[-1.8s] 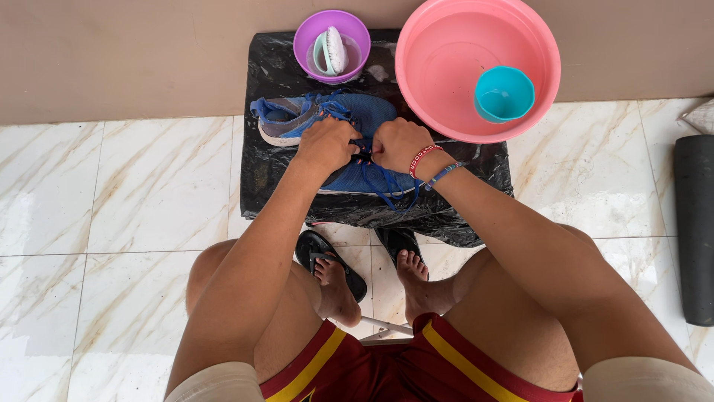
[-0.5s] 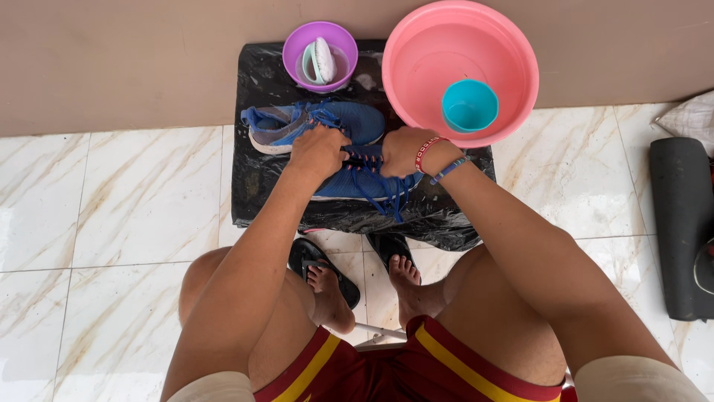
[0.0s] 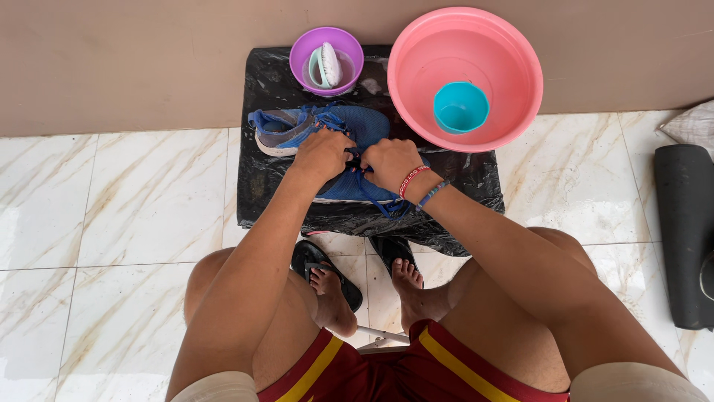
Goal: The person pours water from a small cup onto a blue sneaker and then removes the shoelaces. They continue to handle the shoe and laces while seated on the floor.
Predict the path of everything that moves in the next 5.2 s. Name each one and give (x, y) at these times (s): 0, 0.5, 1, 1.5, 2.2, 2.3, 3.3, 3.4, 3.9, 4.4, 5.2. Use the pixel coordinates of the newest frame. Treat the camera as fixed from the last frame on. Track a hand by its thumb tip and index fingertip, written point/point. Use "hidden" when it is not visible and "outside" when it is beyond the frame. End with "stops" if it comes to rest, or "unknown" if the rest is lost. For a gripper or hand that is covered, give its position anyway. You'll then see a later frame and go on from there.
blue shoelace: (371, 184) (374, 181) (378, 186) (377, 183) (374, 191) (373, 189) (372, 182) (373, 180) (382, 166) (383, 179) (381, 169)
left hand: (350, 154)/(351, 145) (350, 151)/(350, 138) (367, 167)/(362, 161) (363, 162)/(363, 162) (360, 162)/(357, 159) (360, 164)/(355, 158) (355, 164)/(358, 160) (359, 165)/(359, 161) (364, 165)/(363, 165) stops
right hand: (369, 175)/(370, 168) (374, 167)/(372, 166) (378, 164)/(375, 165) (375, 160)/(375, 155) (372, 185)/(372, 180) (371, 181)/(371, 175) (380, 172)/(377, 170) (377, 173)/(375, 168) (380, 147)/(376, 142) (377, 170)/(374, 165) (387, 154)/(381, 145)

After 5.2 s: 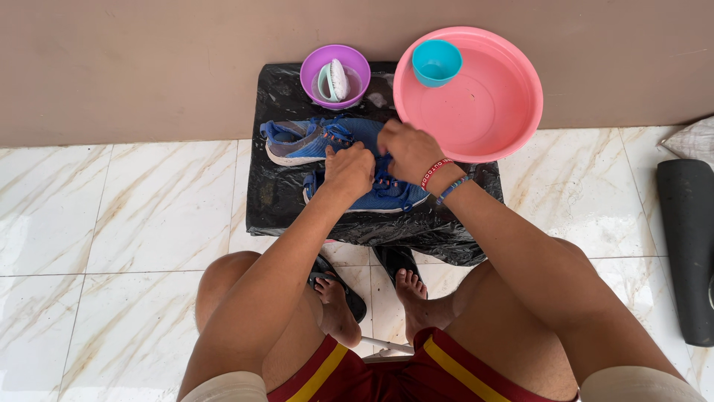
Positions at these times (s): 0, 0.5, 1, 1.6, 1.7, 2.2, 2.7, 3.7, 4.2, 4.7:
blue shoelace: (386, 178) (384, 184) (386, 174) (389, 169) (390, 163) (410, 155) (385, 185) (384, 192) (377, 184) (378, 183)
left hand: (368, 178)/(367, 177) (370, 179)/(367, 177) (370, 178)/(367, 178) (371, 177)/(369, 175) (372, 176)/(367, 169) (369, 183)/(370, 180) (370, 182)/(369, 186) (371, 188)/(370, 185) (370, 169)/(369, 166) (368, 168)/(374, 155)
right hand: (393, 163)/(386, 155) (381, 170)/(389, 167) (392, 164)/(384, 153) (400, 132)/(402, 131) (409, 116)/(413, 115) (439, 90)/(441, 94) (398, 183)/(401, 179) (383, 181)/(388, 177) (381, 169)/(383, 167) (381, 169)/(385, 166)

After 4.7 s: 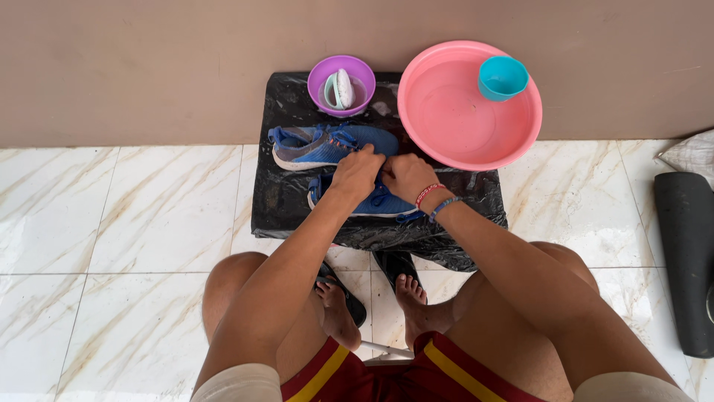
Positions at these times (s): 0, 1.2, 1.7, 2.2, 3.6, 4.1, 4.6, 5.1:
right hand: (385, 176)/(388, 174) (385, 184)/(392, 192) (386, 188)/(389, 183) (391, 184)/(394, 184) (397, 195)/(397, 194) (410, 230)/(412, 227) (391, 177)/(393, 177) (408, 226)/(412, 222)

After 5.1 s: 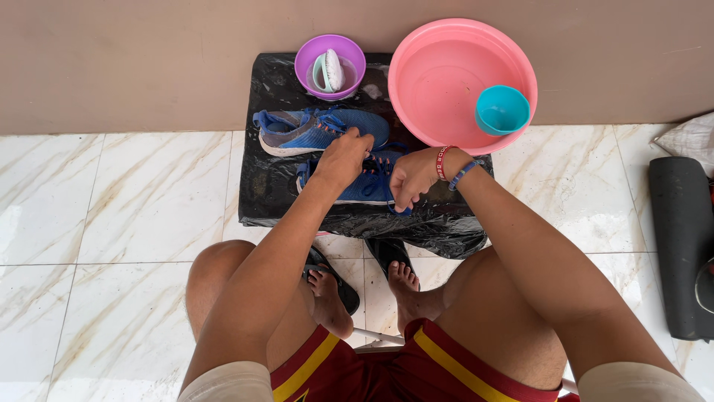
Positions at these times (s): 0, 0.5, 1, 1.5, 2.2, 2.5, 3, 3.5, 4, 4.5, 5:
blue shoelace: (383, 181) (380, 182) (381, 179) (380, 191) (381, 193) (378, 187) (383, 172) (375, 177) (387, 166) (370, 171) (379, 167)
left hand: (366, 153)/(367, 151) (368, 154)/(369, 152) (367, 158)/(368, 156) (366, 157)/(367, 153) (366, 158)/(367, 153) (364, 162)/(370, 149) (363, 178)/(377, 147) (360, 171)/(365, 154) (358, 167)/(365, 153) (361, 163)/(368, 145) (366, 161)/(369, 143)
right hand: (398, 210)/(402, 206) (383, 164)/(383, 161) (398, 171)/(396, 169) (379, 179)/(379, 175) (379, 172)/(384, 168) (379, 175)/(381, 172) (395, 151)/(395, 149) (383, 172)/(377, 171) (396, 141)/(395, 139) (375, 174)/(370, 174) (378, 157)/(379, 155)

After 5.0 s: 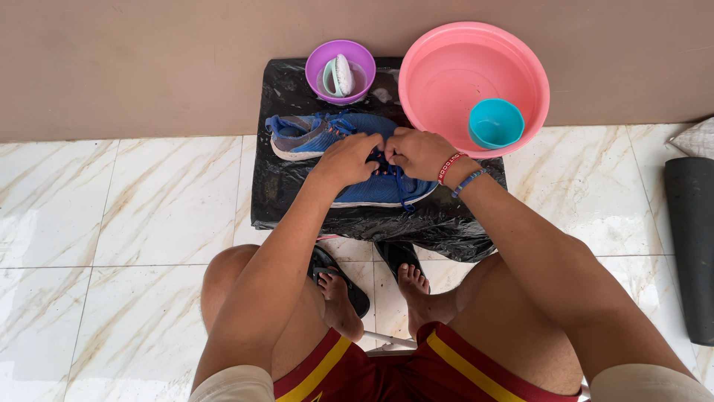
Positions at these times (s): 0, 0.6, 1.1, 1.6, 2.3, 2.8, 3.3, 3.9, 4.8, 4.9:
blue shoelace: (390, 171) (394, 172) (399, 168) (398, 175) (397, 169) (395, 172) (394, 167) (386, 146) (352, 126) (348, 127)
left hand: (377, 165)/(380, 147) (380, 164)/(384, 156) (381, 163)/(384, 169) (397, 164)/(398, 173) (390, 180)/(393, 171) (385, 156)/(390, 172) (391, 147)/(383, 165) (387, 156)/(371, 126) (348, 95)/(358, 114) (345, 95)/(349, 116)
right hand: (390, 161)/(391, 158) (396, 151)/(396, 154) (401, 145)/(400, 143) (403, 188)/(408, 181) (398, 163)/(408, 171) (403, 179)/(399, 164) (390, 169)/(398, 170) (397, 128)/(398, 132) (395, 170)/(400, 169) (393, 169)/(399, 167)

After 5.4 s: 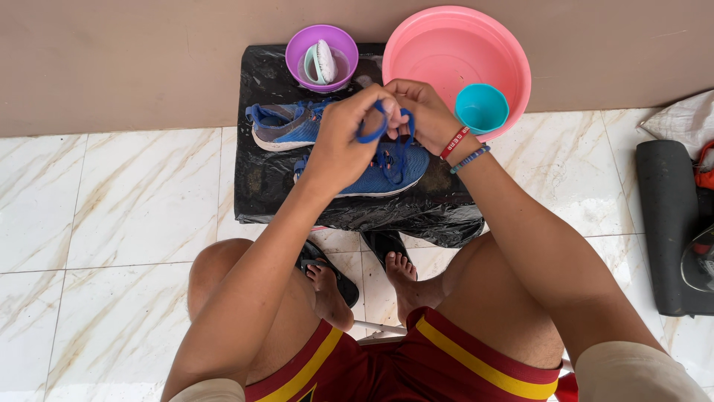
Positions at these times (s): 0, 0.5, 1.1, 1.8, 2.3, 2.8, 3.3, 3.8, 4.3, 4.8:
blue shoelace: (389, 132) (385, 129) (393, 110) (378, 139) (378, 146) (373, 165) stops
left hand: (393, 99)/(399, 120) (373, 123)/(383, 126) (383, 116)/(373, 89) (386, 125)/(399, 124) (397, 181)/(401, 174) (366, 152)/(372, 143) (361, 144)/(359, 147) (358, 139)/(359, 139) (351, 147)/(377, 129) (353, 150)/(373, 142)
right hand: (386, 100)/(378, 102) (376, 107)/(370, 81) (403, 81)/(397, 89) (398, 126)/(393, 130) (389, 143)/(373, 132) (390, 152)/(387, 149) (380, 157)/(381, 151) (383, 160)/(387, 158) (376, 151)/(384, 151) (383, 159)/(387, 153)

